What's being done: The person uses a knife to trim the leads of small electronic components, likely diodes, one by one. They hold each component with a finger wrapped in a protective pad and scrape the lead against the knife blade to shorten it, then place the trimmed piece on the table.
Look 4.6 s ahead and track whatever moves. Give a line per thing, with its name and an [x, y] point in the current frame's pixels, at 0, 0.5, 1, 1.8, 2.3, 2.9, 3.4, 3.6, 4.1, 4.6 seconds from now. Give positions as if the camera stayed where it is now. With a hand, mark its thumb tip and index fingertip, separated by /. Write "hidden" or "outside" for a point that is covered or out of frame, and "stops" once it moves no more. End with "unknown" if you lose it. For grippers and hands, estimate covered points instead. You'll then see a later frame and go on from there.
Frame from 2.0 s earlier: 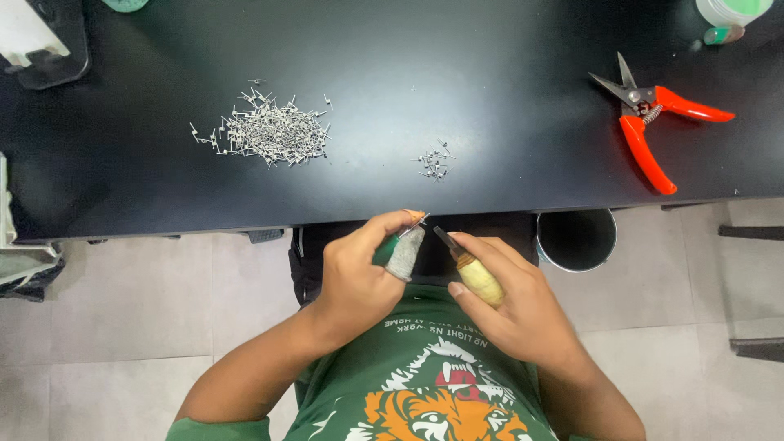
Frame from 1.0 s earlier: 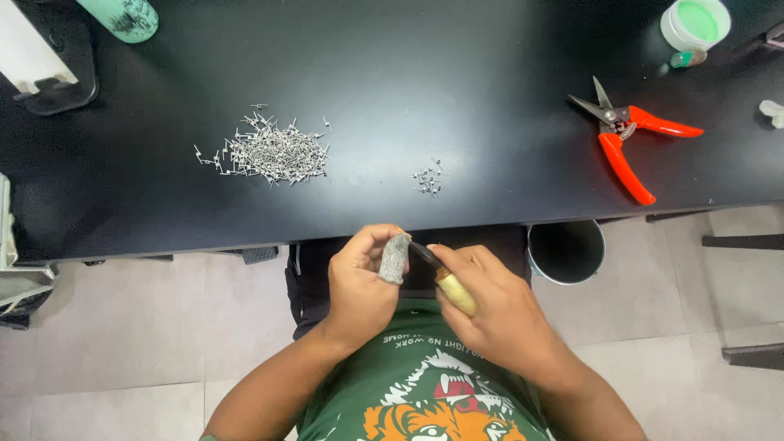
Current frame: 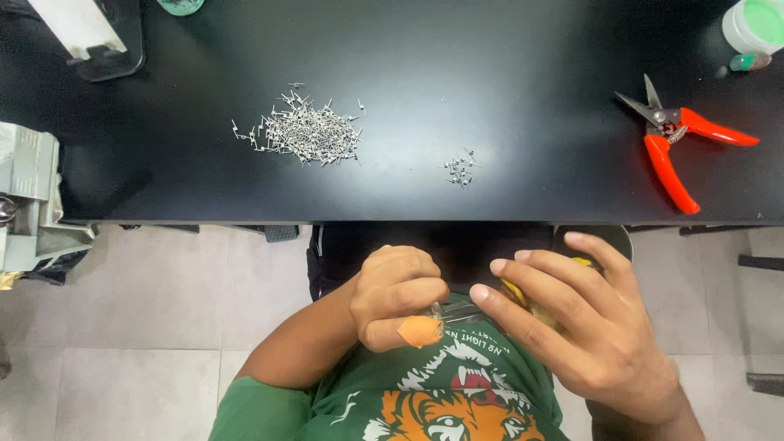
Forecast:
knife with pale yellow handle: [488, 310] [559, 255] [485, 134] [592, 163] [549, 245] [490, 270] [486, 269] [484, 268] [481, 270] [479, 274]
small metal component with leads: hidden hidden hidden hidden [477, 257] [452, 222] [455, 224] [460, 214] [454, 221] [452, 228]
left hand: [430, 314]/[423, 320] [399, 252]/[409, 232] [334, 140]/[324, 111] [456, 228]/[468, 216] [473, 265]/[493, 251] [453, 240]/[457, 216] [448, 240]/[459, 216] [413, 234]/[452, 211] [426, 231]/[449, 225] [444, 245]/[458, 228]
right hand: [510, 291]/[480, 291] [539, 244]/[539, 221] [481, 159]/[480, 132] [516, 178]/[549, 145] [484, 256]/[506, 232] [468, 286]/[476, 238] [470, 282]/[475, 239] [470, 282]/[474, 237] [467, 283]/[471, 241] [467, 287]/[468, 244]

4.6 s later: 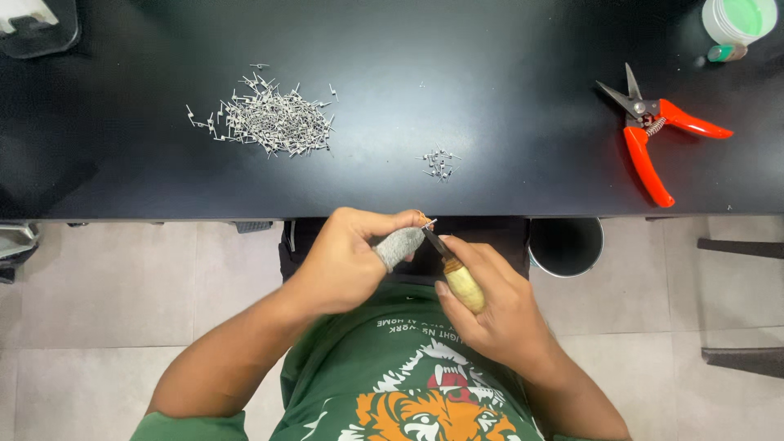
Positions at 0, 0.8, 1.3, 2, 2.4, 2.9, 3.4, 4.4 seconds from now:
knife with pale yellow handle: [456, 271] [458, 275] [457, 273] [466, 269] [460, 269] [455, 271] [463, 269] [462, 305]
small metal component with leads: [428, 224] [427, 225] [427, 224] [416, 223] [423, 223] [416, 234] [412, 242] [405, 312]
left hand: [419, 242]/[434, 223] [406, 244]/[429, 229] [392, 245]/[428, 219] [410, 242]/[416, 219] [394, 239]/[417, 233] [408, 233]/[416, 230] [406, 251]/[400, 240] [393, 308]/[383, 309]
right hand: [443, 284]/[445, 240] [444, 289]/[448, 243] [442, 292]/[444, 246] [450, 289]/[451, 242] [445, 288]/[444, 241] [442, 286]/[439, 242] [464, 271]/[450, 238] [475, 300]/[455, 283]

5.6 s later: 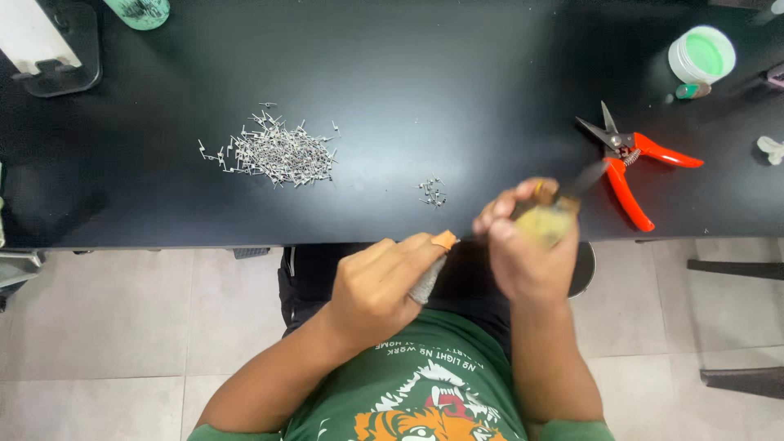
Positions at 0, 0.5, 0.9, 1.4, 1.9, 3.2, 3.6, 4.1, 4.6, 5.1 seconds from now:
knife with pale yellow handle: [555, 212] [534, 257] [477, 266] [457, 286] [457, 283] [451, 286] [453, 287] [456, 286] [456, 287] [462, 292]
small metal component with leads: [456, 241] [466, 267] [427, 237] [425, 239] [434, 232] [422, 242] [421, 241] [426, 242] [424, 241] [418, 259]
left hand: [430, 254]/[448, 248] [435, 271]/[459, 266] [423, 250]/[433, 234] [420, 258]/[431, 235] [400, 245]/[428, 230] [393, 264]/[425, 243] [411, 255]/[423, 238] [405, 254]/[425, 247] [417, 248]/[424, 245] [394, 265]/[425, 253]
right hand: [491, 224]/[519, 191] [472, 261]/[494, 244] [453, 286]/[475, 227] [441, 301]/[444, 256] [444, 300]/[446, 255] [438, 305]/[439, 261] [440, 307]/[440, 262] [441, 304]/[441, 259] [443, 306]/[444, 261] [450, 308]/[452, 262]

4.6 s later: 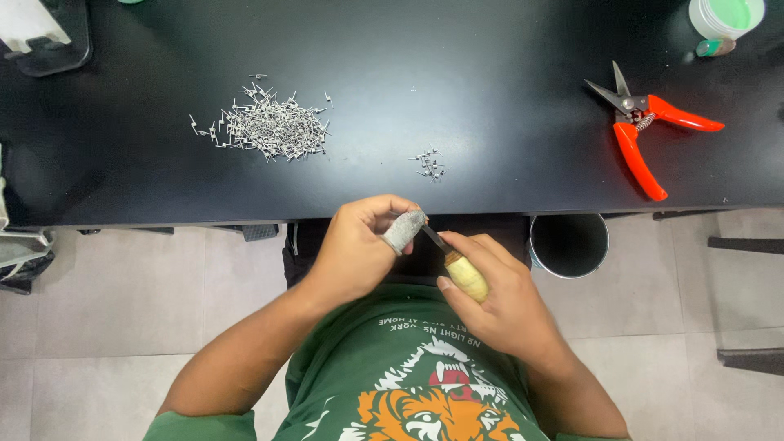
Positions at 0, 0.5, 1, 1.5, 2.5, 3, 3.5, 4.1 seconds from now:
small metal component with leads: [423, 216] [417, 234] [418, 217] [427, 220] [428, 219] [427, 219] [431, 216] [420, 213]
left hand: [416, 223]/[423, 220] [392, 240]/[424, 228] [404, 240]/[427, 215] [421, 235]/[434, 227] [420, 237]/[431, 216] [409, 238]/[430, 218] [420, 237]/[436, 218] [411, 235]/[420, 209]

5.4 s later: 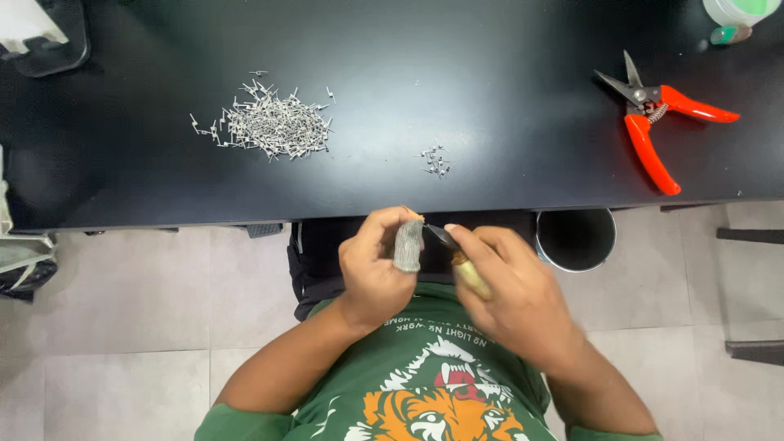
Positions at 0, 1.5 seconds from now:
knife with pale yellow handle: [462, 261] [481, 283]
small metal component with leads: [423, 223] [408, 310]
left hand: [417, 229]/[419, 224] [396, 313]/[391, 314]
right hand: [462, 272]/[452, 232] [496, 274]/[477, 266]

